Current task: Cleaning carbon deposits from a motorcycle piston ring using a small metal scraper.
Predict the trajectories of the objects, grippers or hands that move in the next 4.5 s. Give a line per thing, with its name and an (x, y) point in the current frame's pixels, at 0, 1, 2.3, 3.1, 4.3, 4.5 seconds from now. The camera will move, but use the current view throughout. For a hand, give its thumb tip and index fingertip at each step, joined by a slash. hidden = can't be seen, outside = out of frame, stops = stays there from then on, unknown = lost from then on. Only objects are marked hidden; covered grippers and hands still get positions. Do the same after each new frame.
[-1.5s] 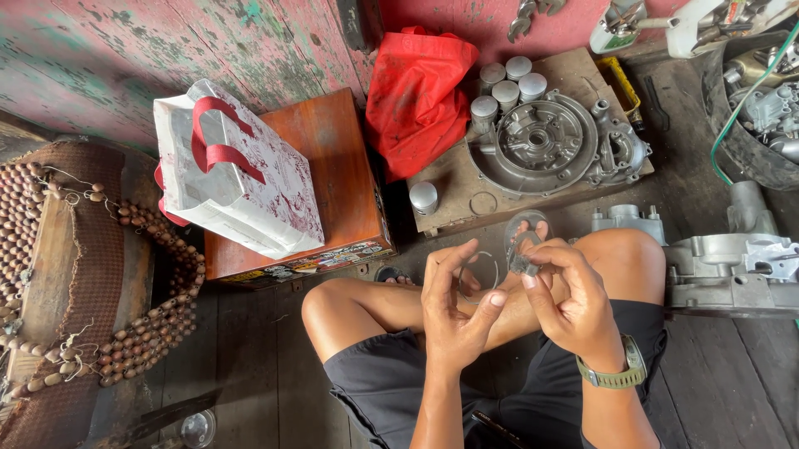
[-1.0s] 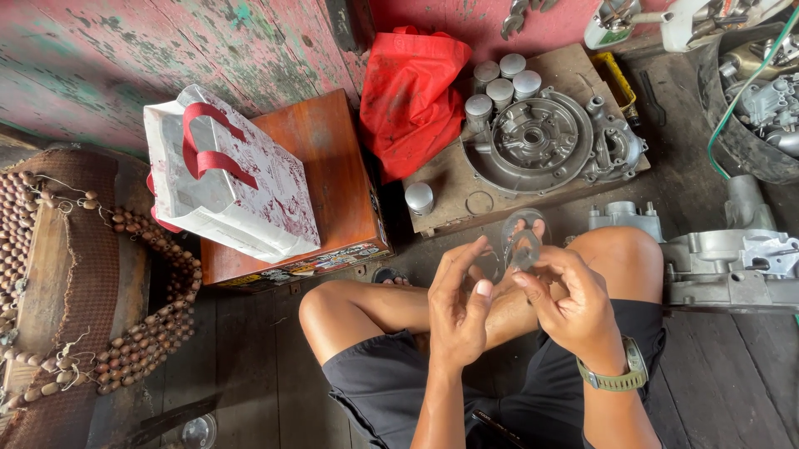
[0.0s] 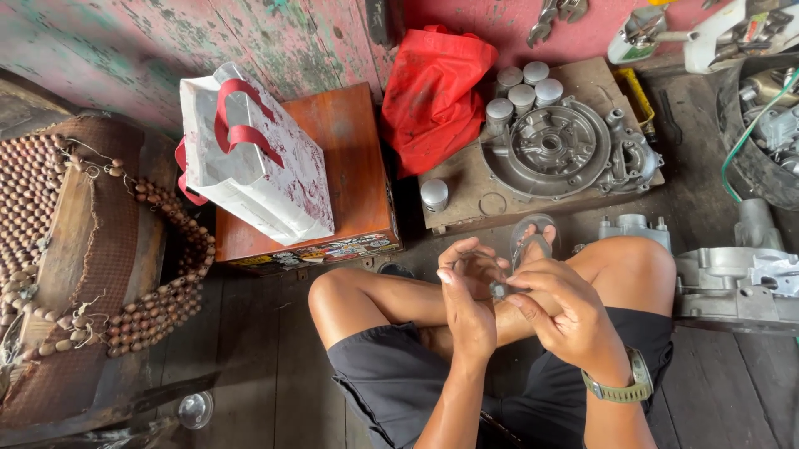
thin metal piston ring: (476, 276) (457, 275) (468, 276) (481, 269) (489, 258) (489, 259)
flat metal scraper: (513, 291) (515, 285) (531, 278) (545, 272) (553, 266) (553, 267)
left hand: (443, 273)/(474, 242) (434, 271)/(456, 229) (445, 269)/(471, 236) (450, 263)/(479, 230) (480, 266)/(482, 225) (484, 268)/(485, 227)
right hand: (513, 304)/(513, 285) (514, 297)/(517, 279) (528, 289)/(530, 272) (536, 285)/(537, 263) (542, 280)/(544, 256) (542, 279)/(543, 257)

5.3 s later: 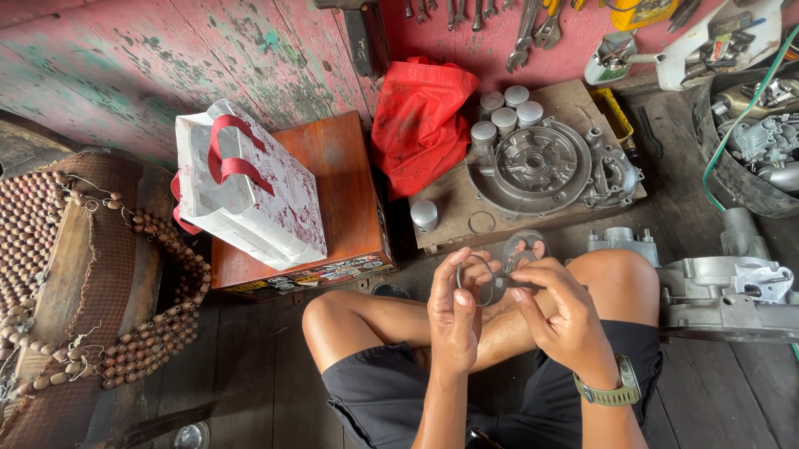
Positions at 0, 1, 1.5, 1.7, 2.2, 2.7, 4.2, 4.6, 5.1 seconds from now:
thin metal piston ring: (474, 281) (475, 286) (476, 288) (473, 291) (463, 292) (464, 293) (471, 295) stops
flat metal scraper: (518, 284) (524, 286) (515, 297) (524, 292) (499, 295) (506, 305) (521, 292) (516, 299) (519, 285)
left hand: (470, 293)/(471, 250) (466, 305)/(471, 257) (467, 308)/(471, 258) (463, 310)/(468, 261) (452, 314)/(456, 264) (453, 313)/(459, 264) (458, 312)/(464, 263) stops

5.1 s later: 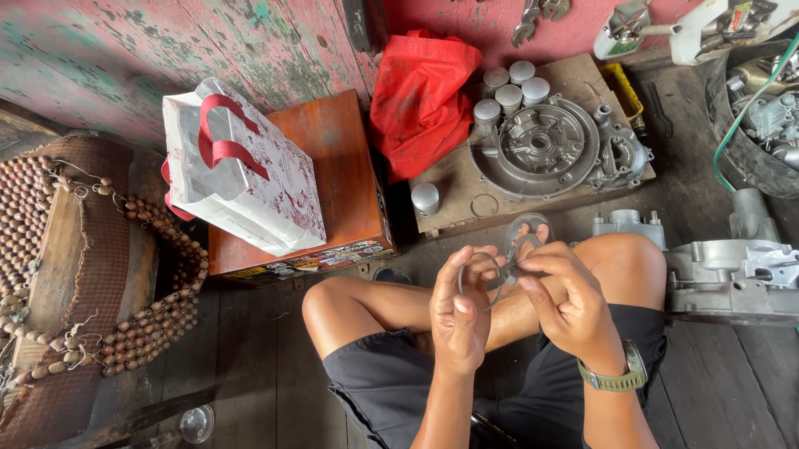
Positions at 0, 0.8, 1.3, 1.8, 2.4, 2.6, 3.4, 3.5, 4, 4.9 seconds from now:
thin metal piston ring: (481, 281) (509, 326) (571, 439) (538, 356) (567, 288) (546, 244) (505, 176) (510, 170) (511, 180) (514, 173)
flat metal scraper: (527, 272) (556, 333) (662, 407) (686, 407) (658, 315) (643, 238) (585, 147) (576, 150) (588, 153) (603, 128)
left hand: (467, 299)/(473, 247) (488, 353)/(494, 272) outside/(589, 396) (559, 416)/(480, 367) (581, 347)/(542, 292) (552, 286)/(527, 241) (514, 208)/(507, 162) (506, 203)/(509, 147) (519, 210)/(522, 143) (521, 205)/(528, 134)
right hand: (522, 283)/(525, 265) (560, 327)/(552, 311) (699, 414)/(708, 407) (733, 420)/(722, 399) (705, 322)/(686, 298) (683, 249)/(663, 222) (590, 164)/(572, 144) (582, 170)/(562, 150) (572, 179)/(551, 158) (584, 158)/(565, 140)

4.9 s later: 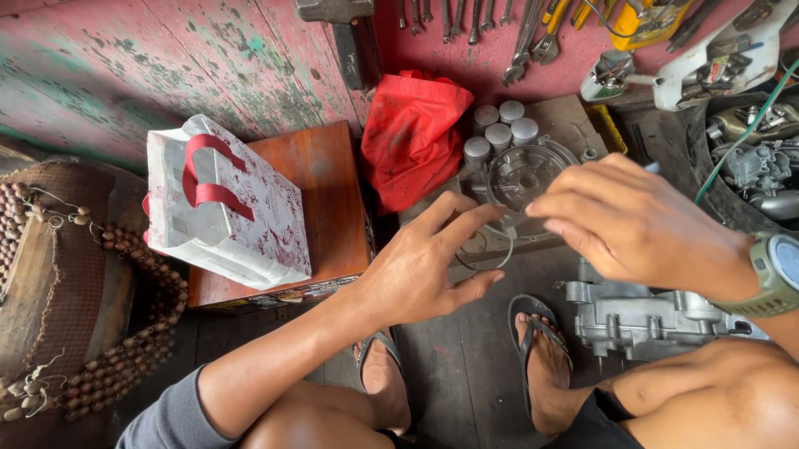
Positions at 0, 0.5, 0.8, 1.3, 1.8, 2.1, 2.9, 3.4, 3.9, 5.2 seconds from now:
flat metal scraper: (574, 202) (589, 205) (594, 215) (582, 206) (582, 199) (591, 192) (586, 185) (578, 225) (583, 196) (576, 192)
left hand: (491, 275)/(499, 207) (508, 278)/(513, 209) (509, 285)/(514, 212) (505, 283)/(506, 210) (500, 286)/(507, 216) (497, 286)/(508, 218) (495, 286)/(512, 222) (494, 288)/(512, 216) (501, 286)/(516, 220) (503, 279)/(513, 215)
right hand: (556, 229)/(537, 211) (572, 235)/(549, 215) (575, 242)/(552, 222) (566, 241)/(540, 221) (566, 232)/(539, 214) (567, 226)/(544, 211) (562, 231)/(535, 218) (542, 265)/(523, 243) (550, 240)/(527, 223) (558, 238)/(525, 223)

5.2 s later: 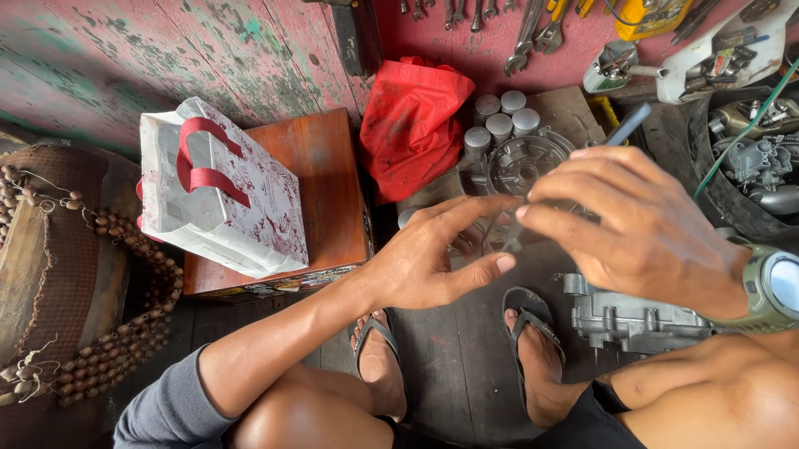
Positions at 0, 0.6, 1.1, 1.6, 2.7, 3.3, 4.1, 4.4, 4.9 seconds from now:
thin metal piston ring: (498, 233) (497, 226) (501, 221) (505, 218) (503, 223) stops
flat metal scraper: (578, 178) (584, 170) (584, 183) (591, 169) (605, 162) (597, 165) (602, 155) (586, 171) (593, 165)
left hand: (503, 266)/(514, 201) (502, 262)/(512, 195) (507, 253)/(520, 191) (505, 255)/(519, 180) (508, 261)/(520, 190) stops
right hand: (559, 225)/(526, 209) (555, 214)/(530, 202) (555, 223)/(527, 204) (554, 205)/(536, 191) (568, 207)/(533, 195) (568, 208)/(528, 198) (573, 203)/(539, 191) (565, 213)/(526, 204) (571, 203)/(533, 197)

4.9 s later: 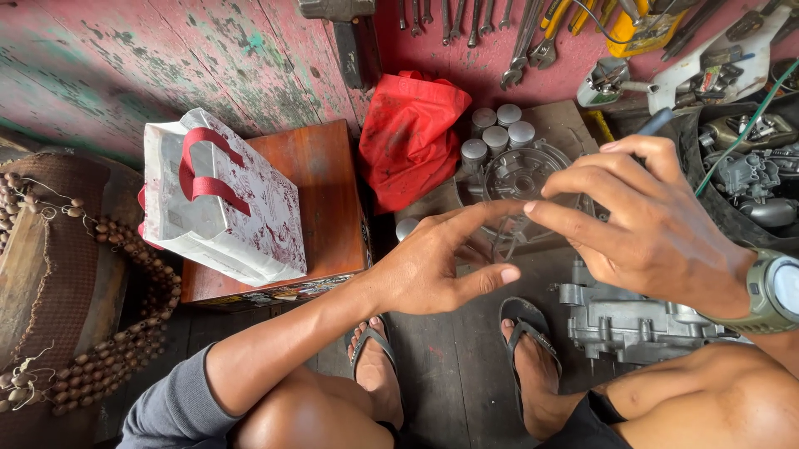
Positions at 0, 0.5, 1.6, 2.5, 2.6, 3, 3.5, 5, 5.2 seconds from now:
flat metal scraper: (589, 178) (581, 199) (603, 170) (585, 182) (570, 205) (581, 193) (582, 187) (575, 196) (590, 172)
right hand: (568, 215)/(531, 208) (562, 240)/(522, 230) (580, 217)/(538, 205) (559, 227)/(521, 218) (550, 256)/(511, 244) (555, 239)/(519, 226) (559, 236)/(518, 222) (554, 250)/(514, 236) (575, 218)/(533, 203)

